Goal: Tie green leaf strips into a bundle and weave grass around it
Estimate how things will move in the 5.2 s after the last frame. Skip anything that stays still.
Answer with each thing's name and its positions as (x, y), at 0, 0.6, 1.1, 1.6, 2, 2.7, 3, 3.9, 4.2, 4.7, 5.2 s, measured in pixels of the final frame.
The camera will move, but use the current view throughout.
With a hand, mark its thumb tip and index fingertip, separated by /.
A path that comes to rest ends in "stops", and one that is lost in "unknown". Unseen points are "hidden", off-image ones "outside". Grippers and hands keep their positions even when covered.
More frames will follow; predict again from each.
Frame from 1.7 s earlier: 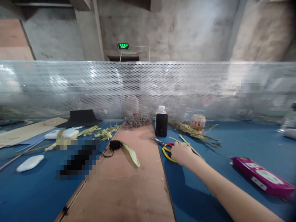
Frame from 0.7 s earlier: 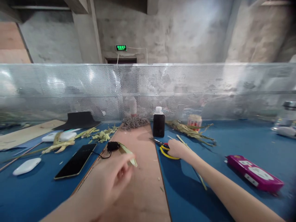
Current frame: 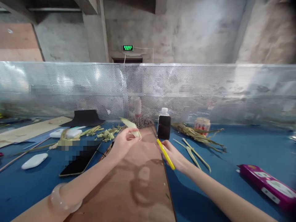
red and yellow handled scissors: (164, 152) (148, 161) (147, 164) (150, 159) (152, 159) (149, 165) stops
pale green leaf: (131, 126) (123, 123) (123, 121) (123, 123) (119, 122) (121, 122) (125, 121) (127, 123) stops
left hand: (140, 138)/(138, 132) (131, 135)/(130, 125) (132, 137)/(131, 128) (133, 138)/(133, 134) (130, 135)/(130, 134) (131, 137)/(133, 132) (134, 139)/(136, 133) (134, 140)/(133, 124) (135, 140)/(133, 124) (136, 142)/(135, 125) (136, 143)/(135, 125)
right hand: (157, 143)/(160, 149) (144, 158)/(150, 164) (145, 160)/(150, 165) (148, 157)/(151, 162) (148, 154)/(150, 160) (147, 161)/(150, 167) (145, 163)/(148, 167) (145, 164)/(150, 168) stops

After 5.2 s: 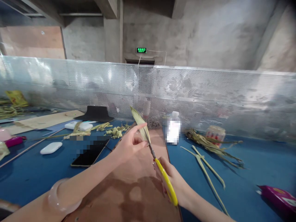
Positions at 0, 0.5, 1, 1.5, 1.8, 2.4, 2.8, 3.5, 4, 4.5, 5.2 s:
red and yellow handled scissors: (161, 169) (161, 169) (162, 169) (162, 168) (161, 168) (167, 158) (169, 166) (173, 180) stops
pale green leaf: (141, 123) (141, 124) (142, 123) (142, 124) (142, 124) (131, 120) (154, 140) (155, 145) (143, 136) (138, 132) (140, 129)
left hand: (147, 143)/(146, 125) (149, 145)/(146, 123) (150, 146)/(146, 123) (150, 147)/(144, 122) (151, 147)/(145, 122) (138, 131)/(132, 112) (152, 146)/(158, 137) (154, 148)/(151, 156) (142, 137)/(141, 141) (137, 134)/(136, 139) (137, 133)/(136, 138)
right hand: (152, 164)/(159, 172) (153, 163)/(160, 172) (152, 163)/(159, 171) (152, 164)/(158, 171) (152, 164)/(159, 172) (161, 154)/(166, 159) (167, 147)/(170, 156) (158, 152)/(155, 159) (146, 145)/(143, 149) (140, 141)/(137, 146) (142, 139)/(139, 143)

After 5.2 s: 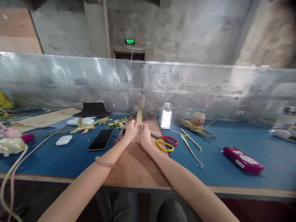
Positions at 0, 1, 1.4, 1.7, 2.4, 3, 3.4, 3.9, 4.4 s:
pale green leaf: (140, 118) (137, 121) (141, 122) (141, 124) (140, 125) (137, 123) (138, 123) (127, 123) (138, 128)
narrow green leaf strip: hidden hidden hidden hidden hidden (145, 131) (149, 131) (160, 129) (142, 131)
left hand: (137, 122)/(137, 126) (136, 122)/(135, 126) (141, 126)/(141, 129) (140, 124)/(139, 128) (139, 122)/(137, 127) (137, 122)/(136, 125) (138, 123)/(138, 125) (129, 119)/(129, 120) (139, 124)/(138, 125)
right hand: (142, 126)/(140, 129) (142, 126)/(141, 130) (143, 125)/(142, 129) (143, 125)/(142, 129) (141, 125)/(139, 130) (145, 126)/(147, 132) (148, 124)/(147, 129) (162, 121)/(158, 124) (143, 124)/(145, 126)

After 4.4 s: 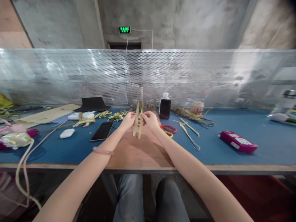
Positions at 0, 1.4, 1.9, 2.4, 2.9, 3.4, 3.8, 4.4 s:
pale green leaf: (136, 118) (141, 118) (139, 114) (142, 115) (143, 113) (143, 113) (146, 113) (143, 116)
left hand: (138, 114)/(137, 116) (144, 119)/(144, 117) (142, 116)/(142, 117) (145, 116)/(145, 120) (146, 116)/(144, 123) (144, 120)/(141, 124) (145, 120)/(146, 122) (146, 120)/(148, 125)
right hand: (141, 114)/(143, 116) (144, 115)/(145, 117) (141, 114)/(140, 116) (144, 110)/(142, 113) (145, 111)/(143, 114) (145, 115)/(142, 115) (149, 114)/(147, 114) (145, 117)/(143, 116)

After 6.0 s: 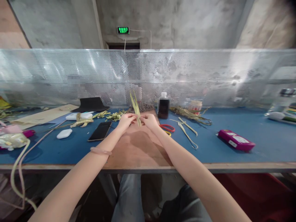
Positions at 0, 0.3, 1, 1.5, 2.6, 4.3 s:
red and yellow handled scissors: (166, 129) (166, 129) (166, 129) (166, 129) (166, 129) (157, 128)
right hand: (139, 118)/(139, 120) (142, 116)/(142, 118) (140, 119)/(140, 120) (140, 119)/(140, 120) (140, 117)/(138, 119) (154, 129)/(156, 125)

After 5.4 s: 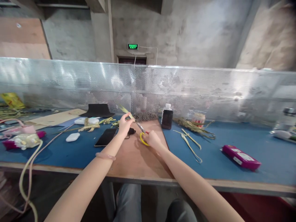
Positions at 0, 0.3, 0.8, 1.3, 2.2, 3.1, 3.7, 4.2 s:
pale green leaf: (128, 113) (124, 112) (125, 111) (125, 108) (127, 108) stops

